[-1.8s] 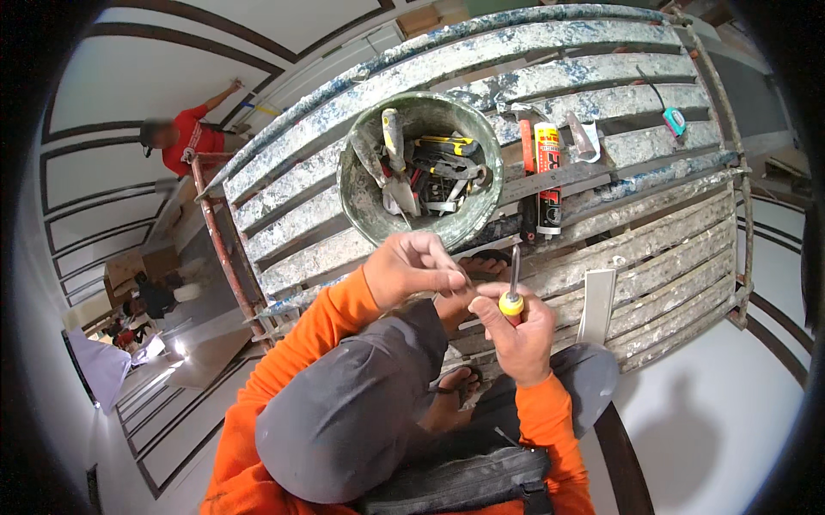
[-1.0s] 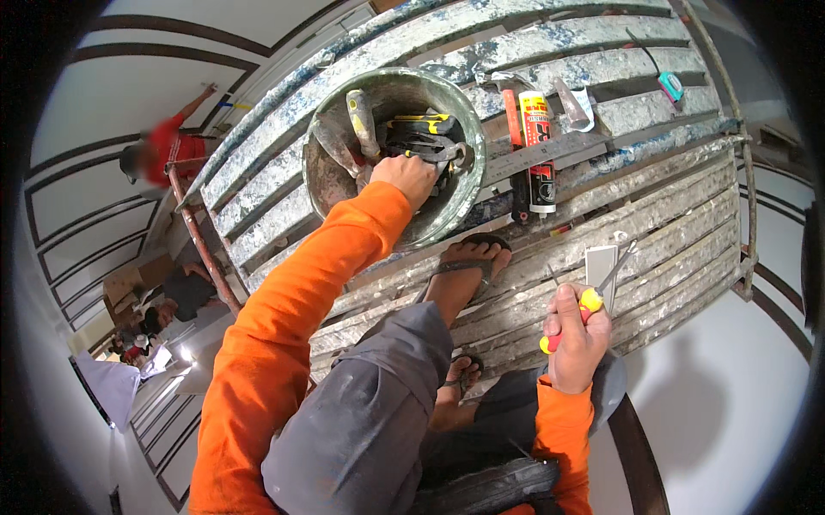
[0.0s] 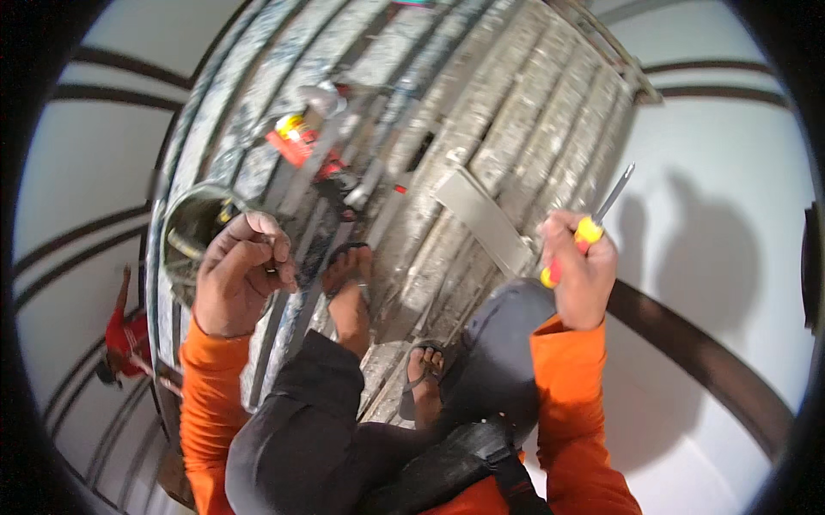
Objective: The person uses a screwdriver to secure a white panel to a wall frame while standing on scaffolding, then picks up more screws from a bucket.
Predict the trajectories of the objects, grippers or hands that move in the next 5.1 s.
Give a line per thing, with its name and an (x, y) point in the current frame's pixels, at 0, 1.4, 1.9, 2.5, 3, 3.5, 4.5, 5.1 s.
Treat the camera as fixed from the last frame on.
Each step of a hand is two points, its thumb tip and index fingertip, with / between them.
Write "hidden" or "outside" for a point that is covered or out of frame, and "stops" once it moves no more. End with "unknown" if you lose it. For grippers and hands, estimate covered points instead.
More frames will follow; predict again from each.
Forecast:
red and yellow screwdriver: (588, 230) (538, 245) (581, 262) (583, 267) (577, 268) (564, 263) (541, 248) (565, 215)
white panel with tan back: (483, 221) (488, 245) (501, 233) (492, 259) (460, 224) (469, 232) (467, 200) (468, 200)
white rectangular panel: hidden hidden (564, 247) (564, 247) (564, 247) (564, 247) (528, 257) (555, 232)
small dark screw: hidden hidden (561, 246) (561, 248) (557, 250) (542, 247) hidden hidden
left hand: (265, 248)/(278, 233) (470, 272)/(476, 232) (490, 250)/(487, 237) (486, 252)/(481, 249) (465, 235)/(466, 237) (471, 241)/(474, 243) (451, 231)/(435, 194) (476, 271)/(472, 212)
right hand: (543, 225)/(543, 219) (530, 248)/(537, 253) (565, 254)/(566, 252) (568, 258)/(567, 256) (562, 259)/(562, 259) (546, 259)/(548, 255) (526, 252)/(533, 256) (548, 219)/(550, 223)

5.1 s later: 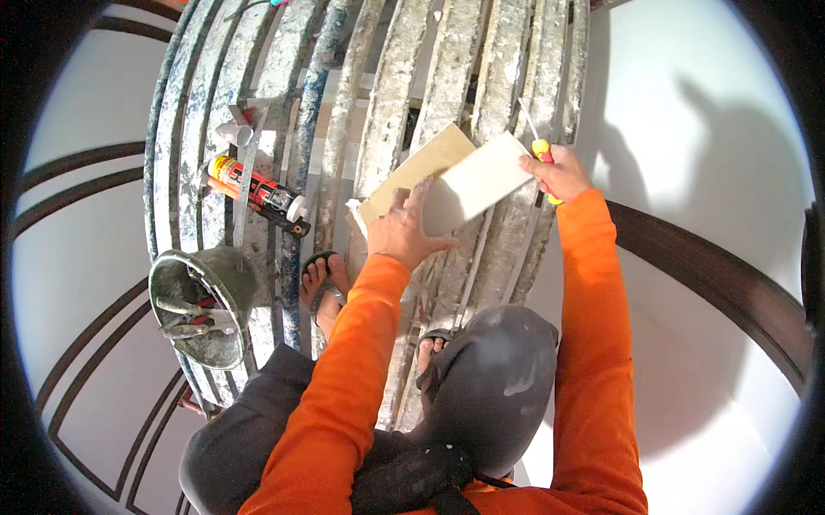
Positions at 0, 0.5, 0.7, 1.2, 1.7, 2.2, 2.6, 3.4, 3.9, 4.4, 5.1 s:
red and yellow screwdriver: (540, 148) (504, 124) (536, 136) (501, 177) (477, 170) (470, 173) (465, 175) (467, 168) (473, 167) (509, 191) (505, 190)
white rectangular panel: (467, 188) (404, 169) (411, 167) (420, 185) (410, 186) (397, 189) (382, 186) (368, 179) (380, 185) stops
left hand: (450, 245)/(425, 181) (414, 214)/(383, 171) (415, 214)/(384, 174) (422, 230)/(395, 192) (430, 225)/(401, 191) (433, 227)/(405, 186) (435, 224)/(408, 182) (442, 215)/(414, 178) (463, 188)/(463, 181) stops
right hand: (520, 160)/(526, 163) (489, 130)/(504, 133) (515, 137)/(524, 137) (492, 182)/(500, 173) (478, 176)/(487, 170) (474, 182)/(484, 178) (470, 182)/(478, 180) (469, 180)/(477, 175) (473, 182)/(486, 178) (521, 200)/(525, 187) (518, 199)/(521, 186)

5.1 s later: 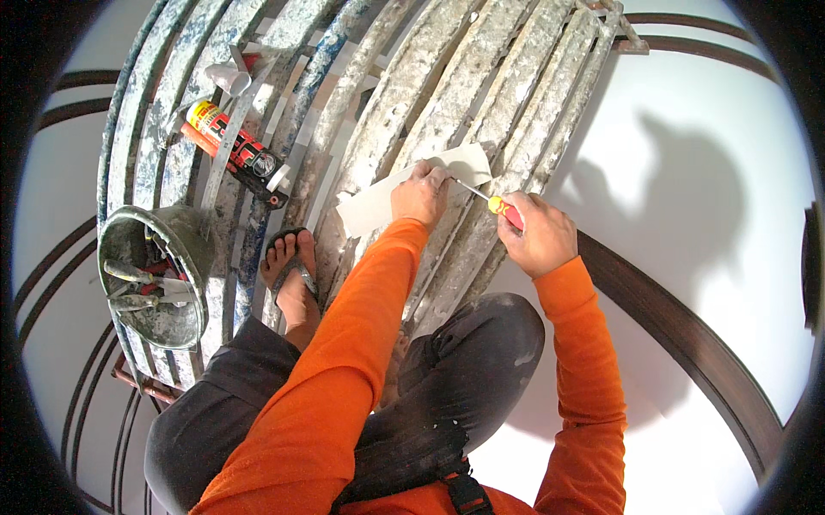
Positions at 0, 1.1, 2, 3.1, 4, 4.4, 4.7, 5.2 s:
red and yellow screwdriver: (496, 205) (486, 193) (477, 192) stops
right hand: (507, 216)/(512, 204) (493, 203)/(506, 195) (499, 214)/(498, 203) (501, 195)/(511, 189) (492, 204)/(509, 197) (497, 205)/(505, 200) (505, 203)/(511, 196) (486, 209)/(503, 202)

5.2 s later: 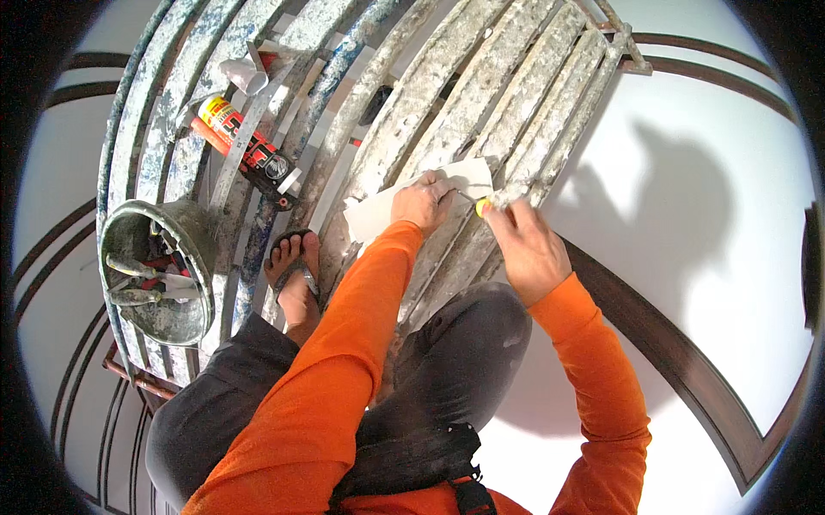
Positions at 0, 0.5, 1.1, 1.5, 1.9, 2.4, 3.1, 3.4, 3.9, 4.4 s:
red and yellow screwdriver: (483, 206) (485, 205) (505, 208) (471, 260) (482, 257) (470, 260) (455, 273) (436, 261) (427, 249) (420, 246)
left hand: (450, 194)/(454, 185) (449, 194)/(451, 185) (444, 196)/(442, 182) (394, 198)/(405, 187) (416, 195)/(421, 190) (415, 214)/(422, 205) (412, 213)/(424, 213) (409, 209)/(417, 215) (404, 210)/(413, 210) (403, 210)/(407, 209)
right hand: (489, 225)/(505, 219) (499, 218)/(507, 207) (525, 196)/(536, 208) (489, 295)/(499, 274) (495, 295)/(505, 277) (492, 293)/(499, 280) (473, 302)/(483, 285) (446, 286)/(454, 264) (437, 265)/(442, 247) (429, 268)/(435, 246)

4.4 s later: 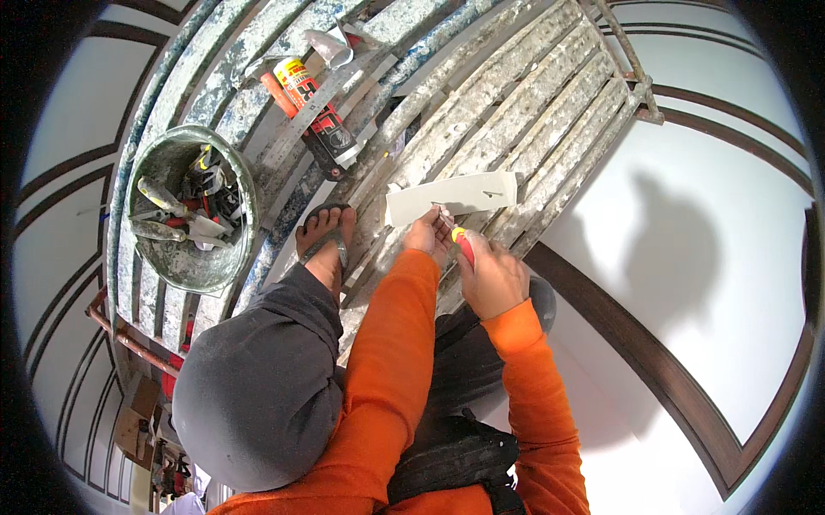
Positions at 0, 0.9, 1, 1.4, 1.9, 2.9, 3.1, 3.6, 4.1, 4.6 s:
red and yellow screwdriver: (459, 234) (463, 231) (461, 230) (457, 227) (455, 224) (458, 223) (447, 223) (463, 223) (446, 221) (457, 221)
right hand: (464, 254)/(471, 237) (477, 237)/(487, 233) (468, 247)/(479, 235) (458, 240)/(471, 232) (464, 244)/(472, 234) (476, 226)/(490, 224) (462, 252)/(468, 234) (478, 230)/(488, 221) (461, 245)/(475, 226) (467, 244)/(477, 223)

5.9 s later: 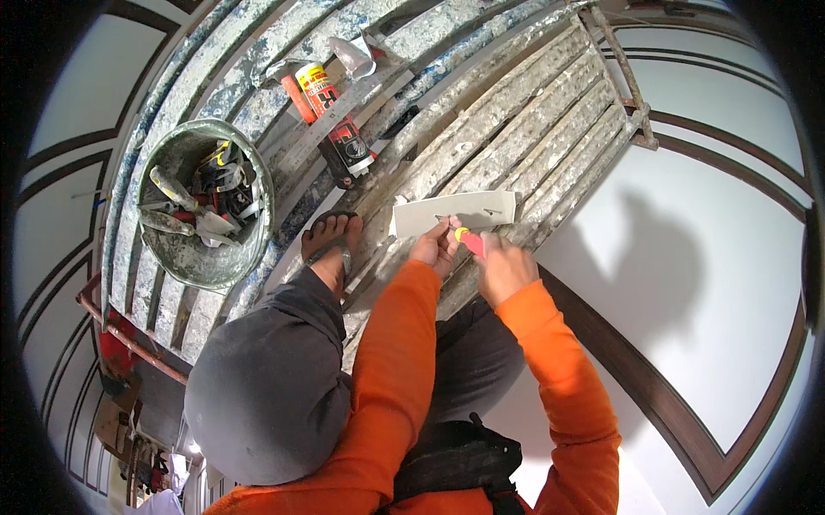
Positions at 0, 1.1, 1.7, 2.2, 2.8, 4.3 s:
red and yellow screwdriver: (463, 234) (601, 303) (644, 381) (683, 303) (761, 308) (796, 212)
white rectangular panel: (454, 211) (480, 226) (709, 437) (766, 284) hidden hidden
left hand: (440, 217)/(448, 216) (443, 216)/(441, 205) (688, 369)/(708, 399) (754, 153)/(775, 159) unknown
right hand: (472, 249)/(488, 247) (605, 286)/(603, 276) (635, 387)/(626, 371) (680, 294)/(675, 281) (766, 293)/(757, 286) (796, 191)/(794, 193)

